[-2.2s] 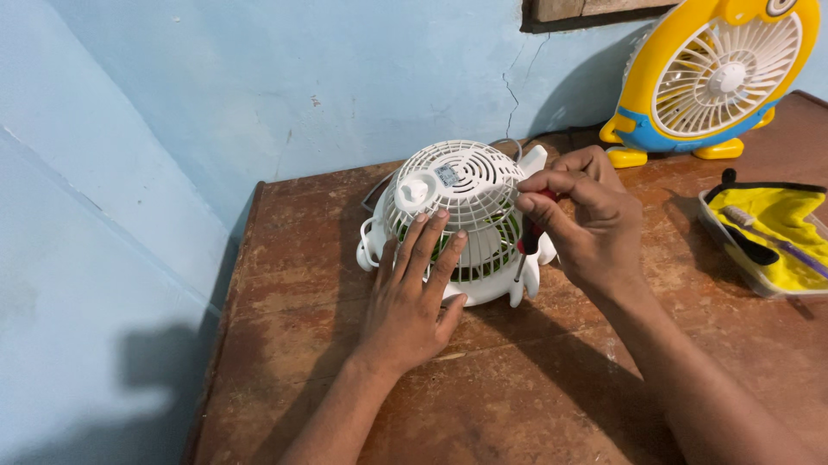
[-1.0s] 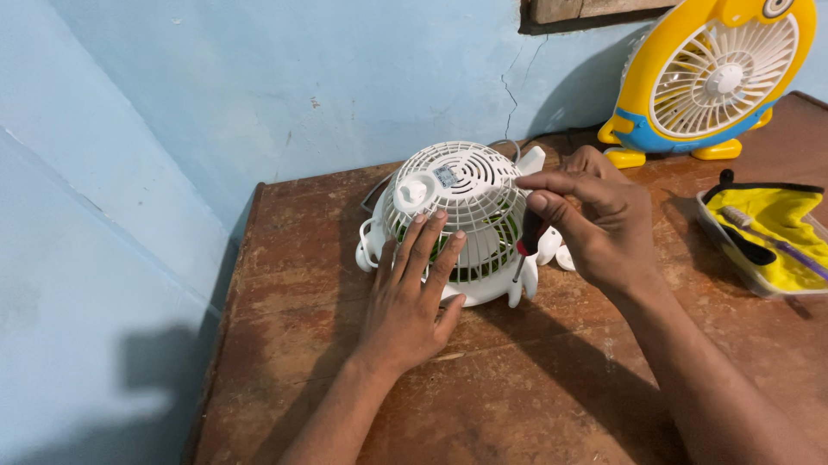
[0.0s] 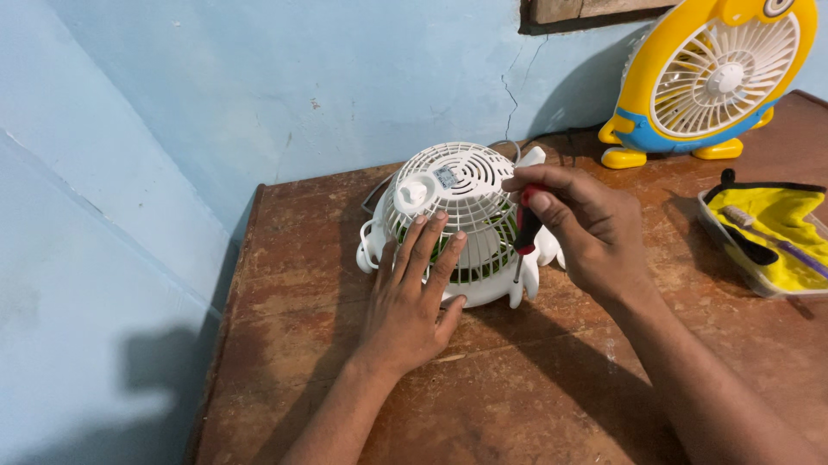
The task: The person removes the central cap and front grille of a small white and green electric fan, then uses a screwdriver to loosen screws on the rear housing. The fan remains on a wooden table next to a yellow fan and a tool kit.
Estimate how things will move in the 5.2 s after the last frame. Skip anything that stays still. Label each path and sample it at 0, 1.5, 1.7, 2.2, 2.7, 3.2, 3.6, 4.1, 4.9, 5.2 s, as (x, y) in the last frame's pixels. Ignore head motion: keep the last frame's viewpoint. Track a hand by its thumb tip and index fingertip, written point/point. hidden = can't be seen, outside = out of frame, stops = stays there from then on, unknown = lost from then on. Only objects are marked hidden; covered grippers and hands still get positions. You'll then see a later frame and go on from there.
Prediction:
right hand: (533, 200)/(521, 179) (544, 197)/(526, 192) (528, 205)/(518, 203) (528, 208)/(513, 190) (523, 212)/(515, 196) (515, 218)/(513, 200) (524, 206)/(520, 194) (537, 204)/(523, 192) (515, 228)/(518, 196) (524, 211)/(523, 182)

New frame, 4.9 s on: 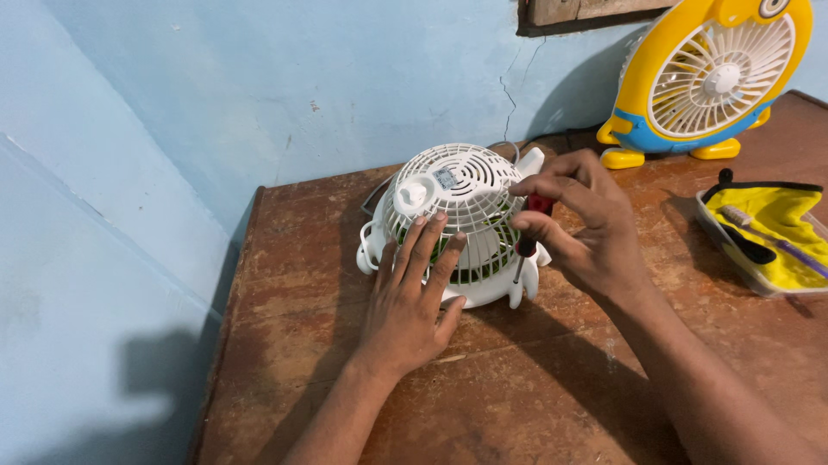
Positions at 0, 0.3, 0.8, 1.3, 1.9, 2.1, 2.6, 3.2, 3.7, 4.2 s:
left hand: (463, 302)/(460, 238) (464, 301)/(462, 238) (465, 303)/(461, 239) (464, 302)/(461, 238) (463, 302)/(460, 238) (464, 302)/(461, 238) (463, 302)/(458, 238) (473, 302)/(469, 242) (477, 320)/(491, 268) (477, 321)/(494, 268)
right hand: (512, 227)/(515, 196) (521, 211)/(520, 182) (512, 223)/(514, 196) (518, 219)/(522, 195) (526, 212)/(520, 193) (520, 214)/(526, 199) (515, 228)/(523, 193) (512, 228)/(516, 193) (552, 222)/(516, 188) (519, 215)/(518, 173)

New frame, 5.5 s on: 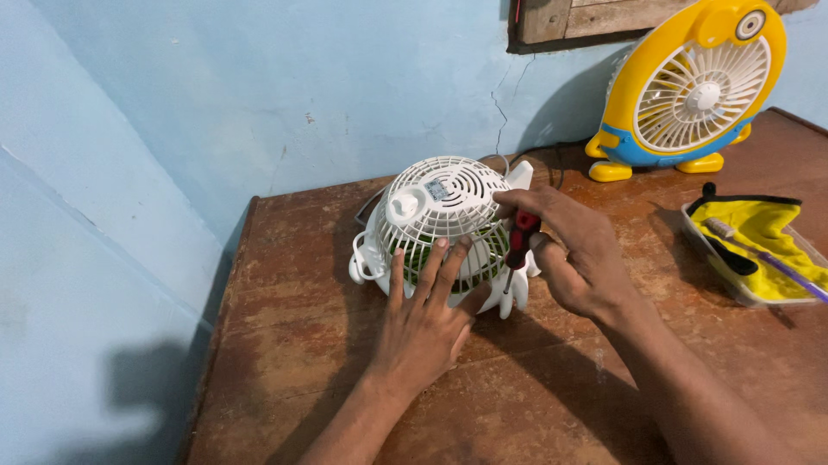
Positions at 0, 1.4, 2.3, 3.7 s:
red and black screwdriver: (517, 249) (531, 229) (531, 244) (515, 252)
left hand: (472, 333)/(476, 309) (443, 307)/(436, 295) (461, 318)/(452, 288) (459, 316)/(443, 293)
right hand: (535, 241)/(503, 196) (552, 200)/(561, 164) (538, 211)/(537, 187) (511, 228)/(504, 208)

